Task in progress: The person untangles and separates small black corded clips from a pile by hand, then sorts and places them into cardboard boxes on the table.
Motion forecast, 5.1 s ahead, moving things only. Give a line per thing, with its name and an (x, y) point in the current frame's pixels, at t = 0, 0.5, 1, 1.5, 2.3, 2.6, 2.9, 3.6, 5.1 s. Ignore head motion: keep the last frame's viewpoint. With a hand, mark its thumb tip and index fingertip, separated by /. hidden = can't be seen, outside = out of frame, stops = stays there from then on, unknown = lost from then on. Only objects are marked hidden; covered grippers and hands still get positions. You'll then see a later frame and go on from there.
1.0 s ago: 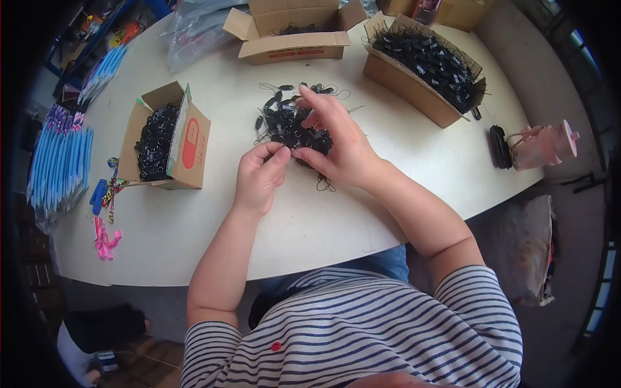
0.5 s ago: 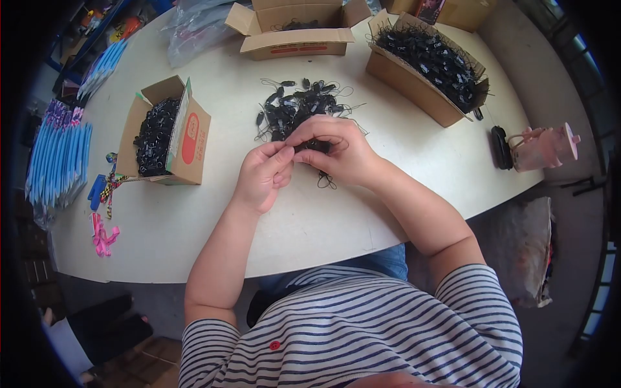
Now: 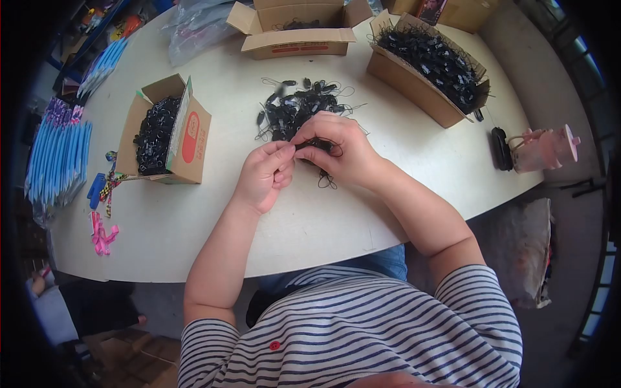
bunch of black corded clips: (320, 145) (327, 147) (336, 105) (354, 104) (332, 116) (322, 142) (325, 141) (322, 140) (312, 136)
handful of small black clips: hidden hidden (271, 153) (266, 156) (273, 165) hidden hidden hidden hidden
left hand: (286, 147)/(291, 148) (288, 148)/(292, 147) (267, 140)/(274, 147) (263, 137)/(272, 144) (277, 137)/(294, 138) (289, 143)/(296, 149) stops
right hand: (304, 155)/(302, 143) (303, 151)/(301, 143) (333, 103)/(323, 93) (362, 88)/(344, 82) (319, 121)/(321, 114) (306, 146)/(305, 137) (305, 155)/(300, 139) (302, 156)/(301, 143) (304, 149)/(300, 132)

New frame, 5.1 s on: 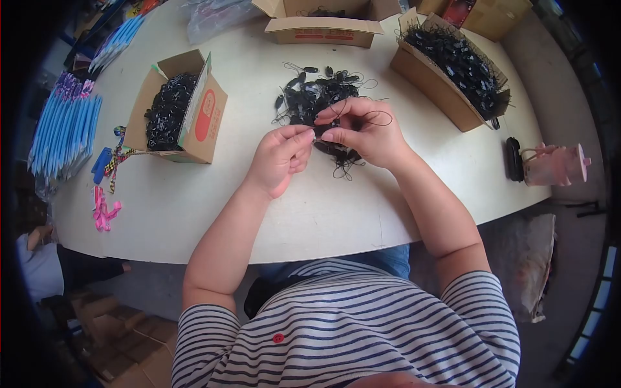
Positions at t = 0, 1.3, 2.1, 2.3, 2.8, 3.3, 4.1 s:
bunch of black corded clips: (335, 124) (348, 132) (335, 141) (336, 141) (349, 123) (394, 102) (356, 119)
handful of small black clips: hidden hidden (291, 142) (290, 142) (278, 137) (280, 140) (292, 152)
left hand: (308, 132)/(312, 135) (309, 137)/(313, 136) (316, 137)/(316, 139) (315, 137)/(314, 139) (302, 132)/(303, 135) (278, 120)/(287, 128) (304, 129)/(314, 134)
right hand: (325, 137)/(322, 118) (324, 140)/(331, 134) (330, 141)/(324, 132) (331, 142)/(324, 132) (339, 126)/(336, 115) (393, 70)/(387, 83) (343, 129)/(345, 126)

